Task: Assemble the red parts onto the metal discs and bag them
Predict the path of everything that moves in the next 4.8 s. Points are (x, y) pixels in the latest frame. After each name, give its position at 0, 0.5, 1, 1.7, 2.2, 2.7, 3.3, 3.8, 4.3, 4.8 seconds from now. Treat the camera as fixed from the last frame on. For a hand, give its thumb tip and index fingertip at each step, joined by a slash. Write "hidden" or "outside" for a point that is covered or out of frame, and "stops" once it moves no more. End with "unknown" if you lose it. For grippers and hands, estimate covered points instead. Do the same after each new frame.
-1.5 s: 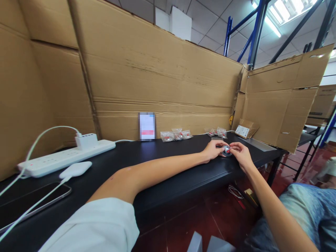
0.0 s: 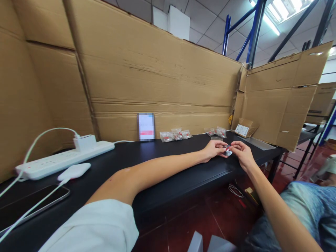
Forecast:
metal disc assembly with red center: (228, 151) (226, 151) (227, 149) (230, 146) (232, 145) (224, 149) (224, 153) (222, 151) (224, 154) (212, 152)
clear plastic bag: hidden hidden (219, 141) (222, 144) (220, 149) (219, 152) (222, 154) (221, 151) (224, 150) (211, 148)
left hand: (230, 150)/(229, 147) (226, 149)/(227, 146) (217, 142)/(218, 142) (222, 142)/(223, 141) (222, 144)/(224, 144) (224, 145)/(225, 143) (228, 149)/(228, 145) (226, 145)/(226, 142) (227, 147)/(224, 145) (213, 147)/(208, 145)
right hand: (229, 147)/(232, 145) (228, 149)/(230, 148) (230, 148)/(232, 148) (233, 145)/(237, 145) (235, 145)/(238, 145) (227, 149)/(230, 148) (228, 148)/(228, 147) (225, 148)/(225, 148) (228, 148)/(228, 146) (213, 144)/(217, 147)

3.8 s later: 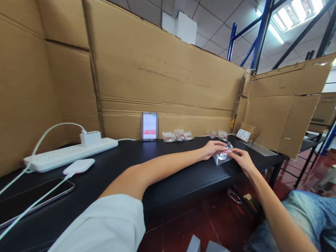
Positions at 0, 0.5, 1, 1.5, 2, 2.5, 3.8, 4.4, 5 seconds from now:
metal disc assembly with red center: (223, 155) (225, 158) (214, 155) (203, 156) (204, 163) (202, 162) (204, 156) (173, 139) (171, 138)
clear plastic bag: (223, 155) (225, 154) (213, 151) (203, 153) (203, 162) (201, 160) (203, 154) (173, 138) (171, 136)
left hand: (228, 149)/(228, 146) (229, 151)/(226, 148) (214, 150)/(210, 148) (201, 149)/(198, 149) (196, 154)/(196, 155) (197, 149)/(199, 150) (198, 145)/(200, 147) (167, 132)/(168, 134) (166, 132)/(167, 129)
right hand: (227, 152)/(226, 152) (229, 152)/(230, 150) (215, 147)/(218, 150) (204, 146)/(204, 145) (204, 153)/(201, 150) (206, 152)/(205, 152) (209, 148)/(212, 150) (215, 151)/(217, 152) (214, 150)/(216, 151)

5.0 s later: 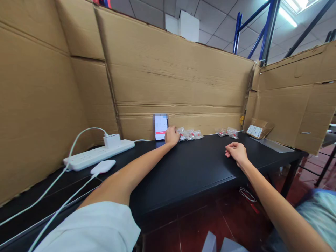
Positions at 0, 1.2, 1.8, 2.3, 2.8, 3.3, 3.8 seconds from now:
clear plastic bag: (221, 132) (223, 133) (210, 143) (209, 145) (210, 146) (213, 148) (213, 152)
shiny metal disc: hidden hidden (211, 145) (210, 149) (208, 151) (210, 151) (212, 154)
small red plastic part: hidden hidden (211, 145) (211, 148) (208, 149) (211, 150) (214, 153)
left hand: (176, 131)/(177, 128) (230, 138)/(224, 136) (211, 155)/(211, 152) (209, 148)/(202, 150) (209, 150)/(213, 144) (212, 150)/(217, 145) (212, 155)/(220, 148)
right hand: (225, 147)/(227, 148) (226, 147)/(225, 148) (224, 148)/(223, 150) (216, 154)/(210, 149) (217, 150)/(216, 145) (218, 148)/(219, 143) (220, 146)/(221, 153)

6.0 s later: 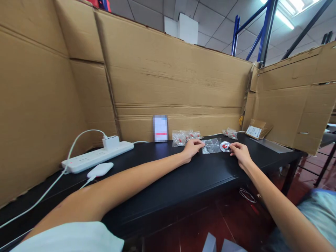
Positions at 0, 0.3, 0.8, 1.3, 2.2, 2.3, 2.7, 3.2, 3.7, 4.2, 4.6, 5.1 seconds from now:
shiny metal disc: (225, 147) (231, 146) (229, 148) (219, 150) (215, 153) (215, 154) (216, 153) (215, 154) (215, 151) (217, 149) (215, 150) (211, 150)
small red plastic part: (225, 147) (231, 146) (229, 148) (221, 152) (215, 153) (215, 153) (216, 153) (215, 154) (217, 151) (219, 149) (217, 151) (217, 156)
left hand: (207, 144)/(205, 145) (207, 146)/(206, 147) (208, 139)/(205, 136) (223, 158)/(222, 146) (210, 151)/(214, 152) (210, 151)/(214, 152) (214, 152)/(215, 153) (217, 151)/(215, 152) (216, 152)/(214, 152) (215, 150)/(214, 151) (214, 151)/(212, 152) (208, 149)/(209, 149)
right hand: (228, 145)/(229, 147) (234, 144)/(235, 145) (232, 144)/(233, 146) (221, 147)/(223, 149) (230, 148)/(230, 148) (229, 148)/(229, 148) (221, 148)/(222, 147) (216, 154)/(215, 153) (219, 152)/(220, 154) (220, 148)/(222, 151) (219, 151)/(220, 153) (221, 157)/(220, 159)

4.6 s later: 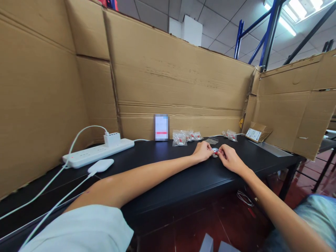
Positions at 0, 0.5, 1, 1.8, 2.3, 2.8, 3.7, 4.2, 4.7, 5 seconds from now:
shiny metal disc: (215, 152) (211, 152) hidden hidden hidden hidden (210, 151) (207, 147) (209, 149) (210, 150)
shiny metal disc: hidden hidden (226, 152) (224, 153) (223, 153) (217, 151) (217, 151) (217, 151) hidden hidden
left hand: (214, 152)/(212, 154) (208, 150)/(209, 151) (221, 157)/(224, 153) (224, 159)/(227, 158) (224, 159)/(224, 158) (212, 150)/(216, 149) (209, 150)/(209, 149) (207, 146)/(206, 145) (210, 148)/(210, 148) (212, 147)/(211, 150)
right hand: (219, 153)/(220, 155) (221, 159)/(220, 161) (228, 152)/(228, 154) (226, 154)/(225, 155) (227, 149)/(227, 153) (223, 155)/(223, 157) (218, 157)/(217, 158) (222, 155)/(217, 152) (216, 149)/(213, 150) (213, 149)/(209, 149)

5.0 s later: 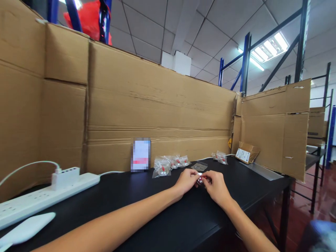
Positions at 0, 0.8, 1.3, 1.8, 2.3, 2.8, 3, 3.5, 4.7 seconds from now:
shiny metal disc: (200, 179) (202, 182) (203, 180) (202, 181) (204, 181) stops
left hand: (203, 174)/(202, 179) (203, 177)/(203, 183) (202, 182)/(205, 183) (204, 180)/(204, 180) (205, 184)/(203, 179) (206, 183)/(204, 180) (208, 183)/(205, 180) (207, 183)/(205, 181) (208, 183)/(209, 185)
right hand: (204, 178)/(200, 178) (206, 180)/(203, 185) (208, 180)/(203, 184) (208, 181)/(204, 184) stops

